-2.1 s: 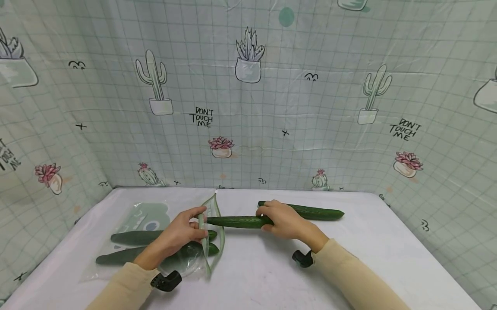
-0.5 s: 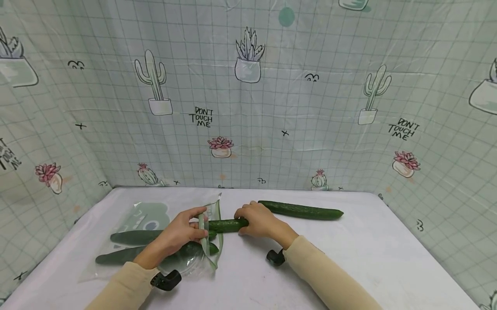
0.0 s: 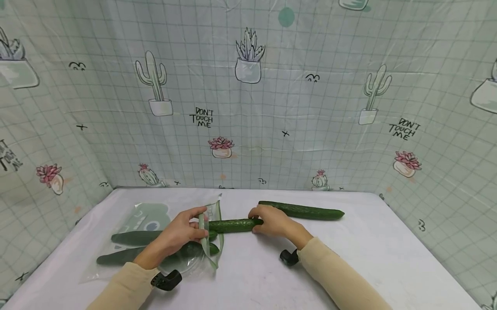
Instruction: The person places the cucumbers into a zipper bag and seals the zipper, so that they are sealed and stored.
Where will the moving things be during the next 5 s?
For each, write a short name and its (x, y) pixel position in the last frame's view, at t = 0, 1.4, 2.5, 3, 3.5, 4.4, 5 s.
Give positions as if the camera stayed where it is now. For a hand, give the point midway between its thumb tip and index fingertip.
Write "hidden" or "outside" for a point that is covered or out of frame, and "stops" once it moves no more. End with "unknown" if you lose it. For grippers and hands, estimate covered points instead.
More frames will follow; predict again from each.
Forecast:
long green cucumber: (217, 226) (202, 225) (182, 225) (181, 226) (178, 226) (171, 226) (167, 226)
left hand: (211, 218) (211, 218) (210, 216) (210, 216) (210, 216) (207, 215) (199, 214)
right hand: (252, 223) (238, 219) (217, 220) (220, 224) (217, 220) (215, 223) (216, 225)

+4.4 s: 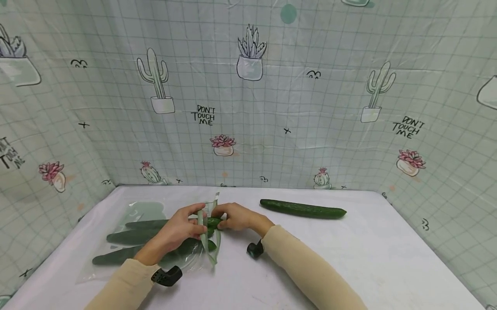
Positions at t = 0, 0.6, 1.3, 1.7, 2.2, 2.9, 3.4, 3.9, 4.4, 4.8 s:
long green cucumber: (173, 224) (169, 224) (164, 224) stops
right hand: (217, 221) (218, 223) (213, 224) (218, 221) (219, 221) (255, 215) (292, 205) (307, 207) stops

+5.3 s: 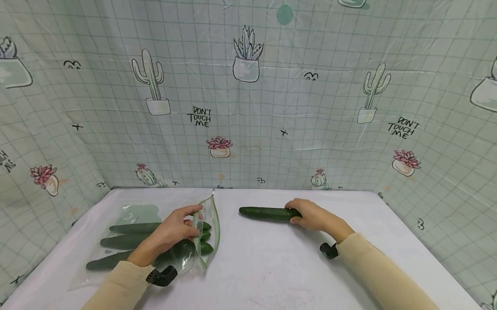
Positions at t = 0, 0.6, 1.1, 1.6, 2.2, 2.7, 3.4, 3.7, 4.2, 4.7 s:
long green cucumber: (282, 214) (252, 215) (233, 213) (218, 212) (213, 217) (213, 217) (215, 217) (215, 217) (212, 216) (190, 215)
right hand: (288, 213) (263, 215) (240, 212) (226, 212) (226, 216) (247, 215) (249, 214) (249, 215) (246, 212) (223, 211)

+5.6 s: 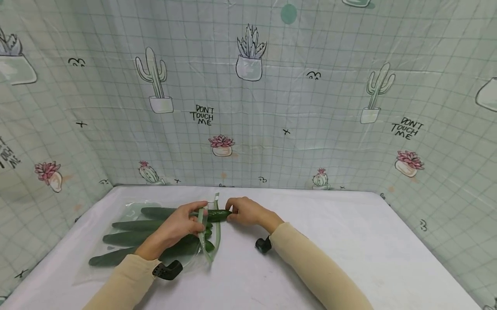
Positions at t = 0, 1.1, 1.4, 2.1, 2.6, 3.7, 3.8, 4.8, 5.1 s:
long green cucumber: (186, 214) (174, 214) (167, 214) stops
left hand: (210, 213) (210, 211) (209, 210) (208, 210) (211, 213) (209, 193) (210, 192) (215, 185) (218, 187)
right hand: (229, 215) (217, 214) (212, 219) (212, 220) (221, 216) (221, 191) (221, 191) (219, 196) (220, 196)

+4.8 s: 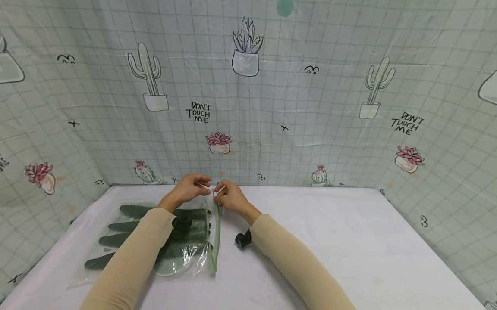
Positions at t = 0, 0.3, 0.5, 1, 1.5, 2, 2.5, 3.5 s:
right hand: (217, 195) (218, 195) (218, 195) (217, 194) (215, 196) (218, 209) (217, 223) (217, 256)

